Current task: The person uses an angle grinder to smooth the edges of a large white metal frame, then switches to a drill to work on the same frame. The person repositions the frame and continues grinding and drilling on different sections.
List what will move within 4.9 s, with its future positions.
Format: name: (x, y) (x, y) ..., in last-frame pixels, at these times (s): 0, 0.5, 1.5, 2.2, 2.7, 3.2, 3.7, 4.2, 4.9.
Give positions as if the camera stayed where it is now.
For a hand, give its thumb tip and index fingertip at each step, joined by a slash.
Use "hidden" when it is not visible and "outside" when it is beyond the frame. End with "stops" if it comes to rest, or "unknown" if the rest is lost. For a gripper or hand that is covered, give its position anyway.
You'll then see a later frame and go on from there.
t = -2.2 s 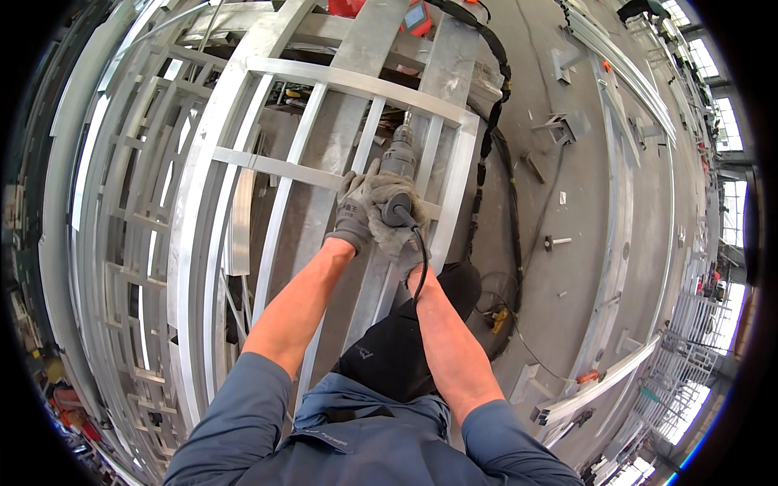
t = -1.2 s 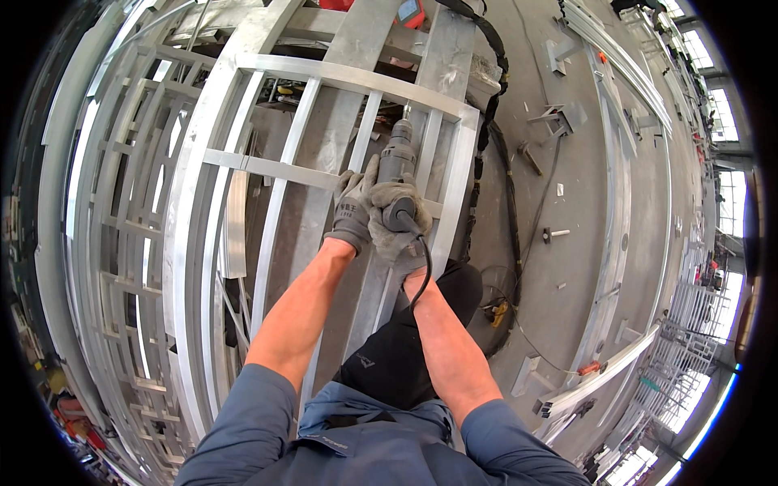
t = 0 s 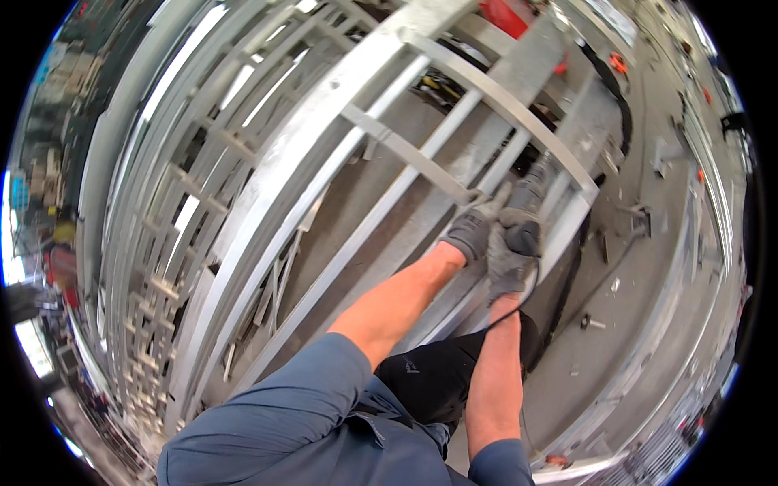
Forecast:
gray corded electric drill: (524, 204) (525, 200) (522, 195) (522, 204) (529, 221) (399, 211) (355, 200) (345, 205) (354, 195)
left hand: (505, 224)/(507, 194) (507, 227)/(517, 209) (500, 237)/(503, 190) (497, 232)/(505, 213) (509, 250)/(516, 226) (410, 239)/(394, 220) (409, 226)/(363, 196) (404, 228)/(382, 213) (397, 208)/(367, 195)
right hand: (495, 224)/(506, 213) (493, 222)/(505, 215) (484, 219)/(496, 214) (485, 236)/(497, 227) (500, 264)/(508, 260) (396, 274)/(400, 259) (358, 242)/(352, 224) (352, 246)/(343, 226) (363, 226)/(355, 209)

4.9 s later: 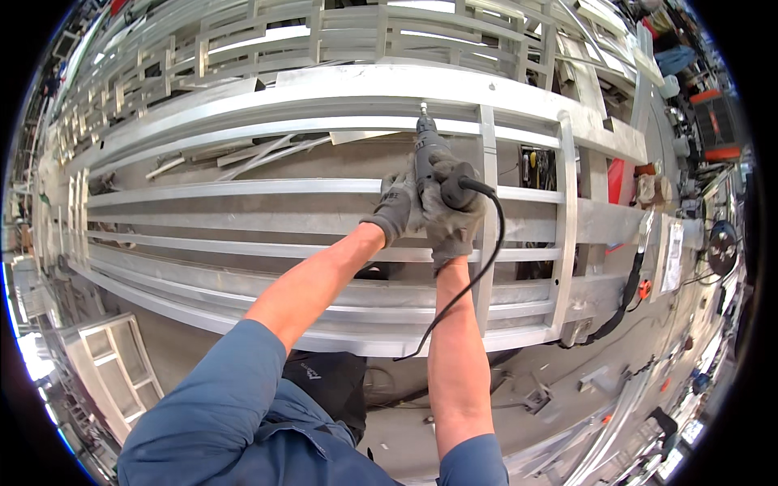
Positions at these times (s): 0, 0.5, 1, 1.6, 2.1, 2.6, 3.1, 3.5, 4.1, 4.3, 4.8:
left hand: (435, 201)/(427, 171) (440, 197)/(426, 170) (435, 187)/(421, 169) (439, 208)/(428, 175) (439, 206)/(426, 168) (437, 191)/(430, 174) (447, 207)/(422, 156) (439, 206)/(432, 174) (438, 202)/(433, 183) (437, 195)/(430, 170) (435, 191)/(416, 140)
right hand: (429, 183)/(439, 168) (423, 191)/(433, 180) (423, 190)/(433, 175) (417, 187)/(423, 178) (421, 185)/(429, 176) (419, 174)/(429, 159) (417, 168)/(427, 153) (414, 166)/(421, 153) (413, 161)/(419, 152) (408, 159)/(414, 149) unknown

